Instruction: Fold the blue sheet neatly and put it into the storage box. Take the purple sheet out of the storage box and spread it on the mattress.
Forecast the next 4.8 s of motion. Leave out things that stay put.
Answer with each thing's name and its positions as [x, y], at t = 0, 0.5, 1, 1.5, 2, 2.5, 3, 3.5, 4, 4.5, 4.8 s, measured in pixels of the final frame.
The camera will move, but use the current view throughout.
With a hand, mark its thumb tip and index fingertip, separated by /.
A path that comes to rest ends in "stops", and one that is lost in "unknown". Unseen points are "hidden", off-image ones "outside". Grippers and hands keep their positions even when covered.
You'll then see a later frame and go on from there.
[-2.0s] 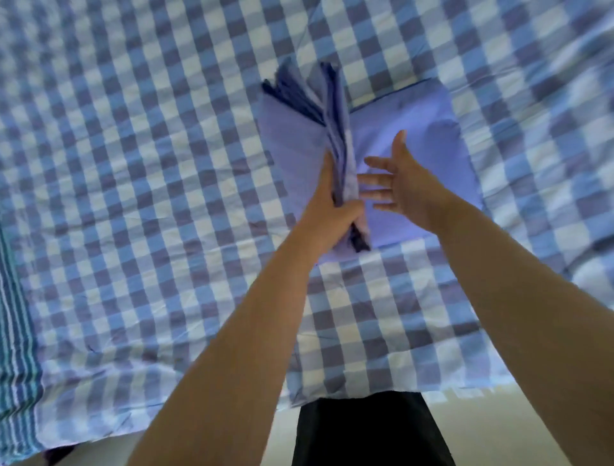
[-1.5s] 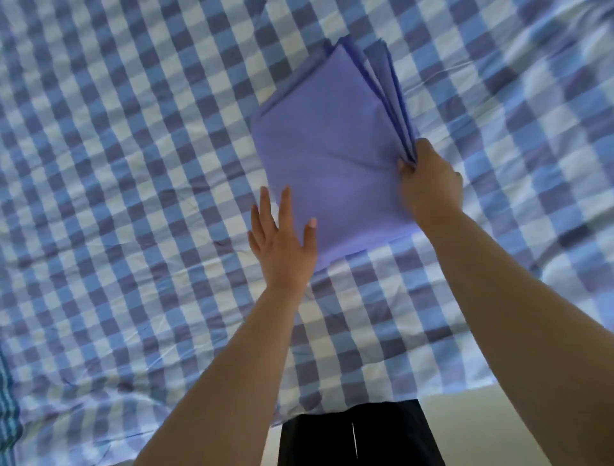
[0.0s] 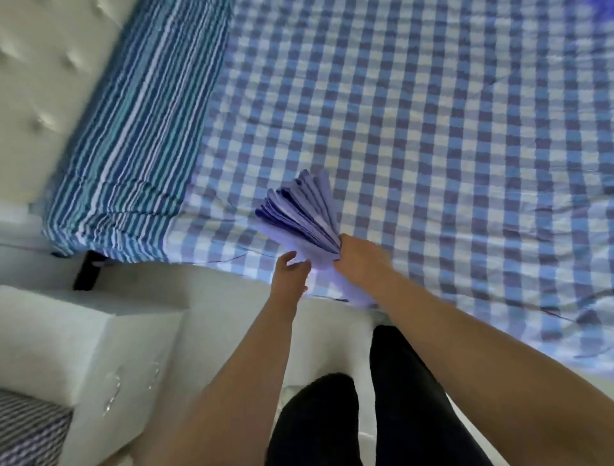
folded blue sheet: [309, 231] [87, 357] outside outside outside outside outside outside stops
left hand: [308, 264]/[298, 254] [27, 398]/outside outside outside outside outside outside outside outside outside outside
right hand: [336, 257]/[339, 249] [25, 393]/[34, 368] outside outside outside outside outside outside outside outside outside/[1, 297]

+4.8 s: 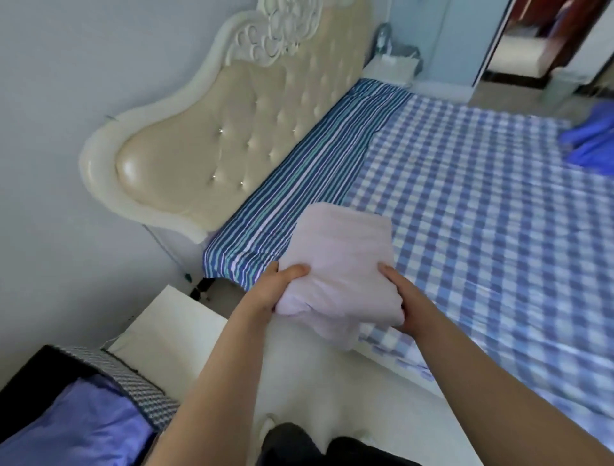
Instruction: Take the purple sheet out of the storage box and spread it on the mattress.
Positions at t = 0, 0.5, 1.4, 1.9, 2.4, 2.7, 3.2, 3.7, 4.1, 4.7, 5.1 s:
pale purple floral sheet: [341, 269] [442, 258] [505, 191] [515, 234] [544, 234] [525, 222] [560, 152] [528, 218] [554, 225] [534, 213] [516, 224]
left hand: [305, 267]/[293, 264] [448, 214]/[434, 235] [499, 187]/[511, 173] [531, 189]/[527, 206] [545, 189]/[550, 193] [498, 194]/[511, 191] [509, 89]/[504, 88] [493, 218]/[491, 217] [500, 211]/[511, 209] [487, 166]/[479, 178] [462, 191]/[441, 175]
right hand: [371, 262]/[357, 267] [451, 260]/[452, 241] [569, 187]/[535, 210] [530, 224]/[526, 236] [558, 173]/[540, 189] [581, 195]/[575, 200] outside [600, 234]/[591, 235] [527, 188]/[526, 186] [514, 187]/[489, 209] [468, 159]/[458, 168]

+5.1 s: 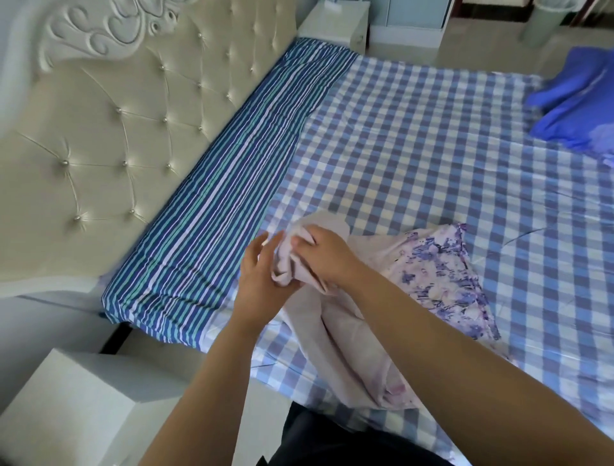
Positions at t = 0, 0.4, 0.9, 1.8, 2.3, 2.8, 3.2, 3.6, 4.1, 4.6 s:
pale purple floral sheet: [384, 303] [330, 284] [296, 280] [296, 296] [319, 310] [362, 305] [396, 291] [388, 304] [351, 286] [369, 278]
left hand: [303, 272]/[282, 243] [193, 221]/[199, 231] [189, 269]/[160, 216] [218, 265]/[224, 270] [252, 260]/[256, 235] [322, 229]/[316, 237] [393, 185]/[395, 184] [329, 272]/[317, 252] [346, 256]/[351, 225] [348, 258]/[345, 260]
right hand: [297, 233]/[295, 240] [272, 278]/[308, 243] [237, 258]/[235, 264] [220, 271]/[228, 266] [336, 286]/[330, 288] [369, 273]/[369, 288] [395, 316]/[393, 321] [471, 226]/[476, 206] [399, 165]/[392, 165] [480, 154]/[471, 149]

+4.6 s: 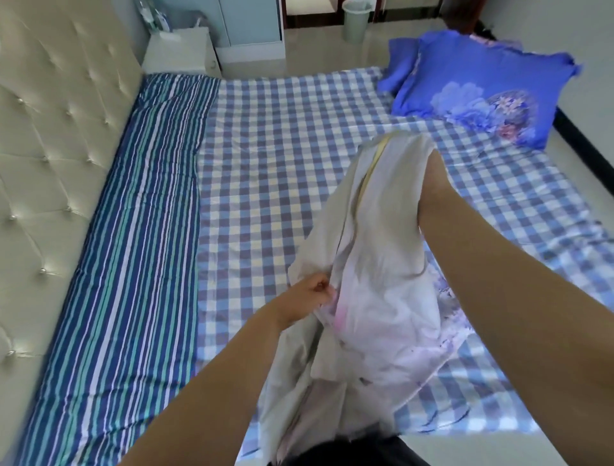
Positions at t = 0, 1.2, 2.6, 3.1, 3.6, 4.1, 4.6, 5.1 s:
pale purple floral sheet: [365, 303] [374, 323] [314, 323] [345, 322] [356, 327] [358, 298] [373, 321] [417, 291]
left hand: [332, 292]/[332, 295] [226, 250]/[235, 259] [103, 325]/[83, 325] [288, 260]/[289, 262] [298, 235]/[300, 241] [155, 206]/[150, 207] [320, 300]/[284, 263] [376, 344]/[363, 299]
right hand: [409, 155]/[398, 152] [475, 283]/[495, 280] [397, 231]/[393, 232] [405, 223]/[392, 234] [419, 271]/[436, 263] [437, 217]/[446, 210] [433, 231]/[417, 224] [555, 210]/[521, 206]

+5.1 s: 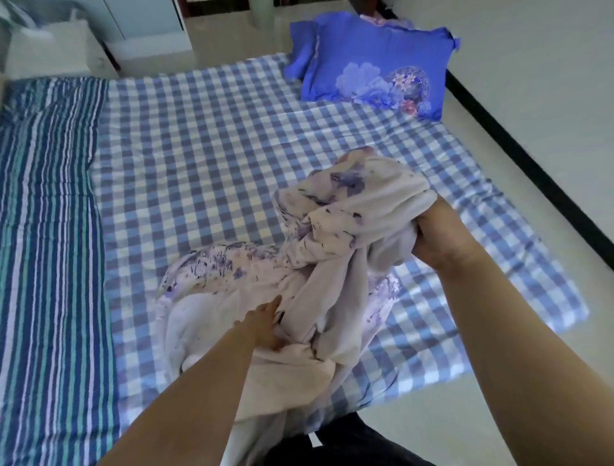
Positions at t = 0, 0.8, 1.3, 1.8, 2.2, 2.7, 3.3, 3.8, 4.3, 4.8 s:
pale purple floral sheet: [307, 283] [326, 306] [255, 259] [169, 190] [216, 240] [242, 233] [241, 233] [247, 245] stops
left hand: [288, 341]/[276, 297] [278, 273]/[280, 257] unknown
right hand: [391, 187]/[367, 187] [344, 320]/[353, 272] [377, 195]/[376, 182] outside [238, 296]/[260, 330] [315, 195]/[332, 192] [244, 341]/[246, 344] [245, 337]/[242, 340] [245, 350]/[241, 352] [266, 338]/[277, 326]

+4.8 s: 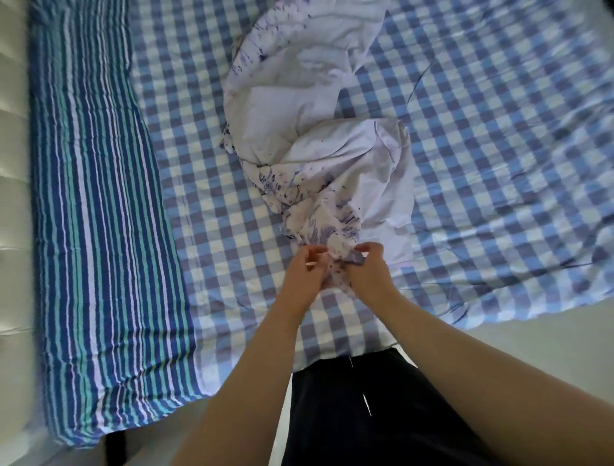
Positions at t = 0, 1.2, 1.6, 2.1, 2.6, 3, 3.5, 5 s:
pale purple floral sheet: [321, 154] [420, 183] [433, 175] [387, 195] [354, 222] [378, 228] [418, 202] [416, 161]
left hand: [327, 255]/[330, 253] [444, 298]/[421, 256] [451, 287]/[458, 267] [247, 271]/[273, 277] [164, 377]/[143, 377] [364, 282]/[311, 229] [365, 214]/[363, 212] [386, 167]/[372, 174]
right hand: [347, 261]/[357, 249] [434, 257]/[417, 261] [437, 250]/[417, 245] [468, 178]/[470, 188] [534, 132]/[519, 149] [471, 159]/[478, 192] outside [500, 187]/[511, 159]

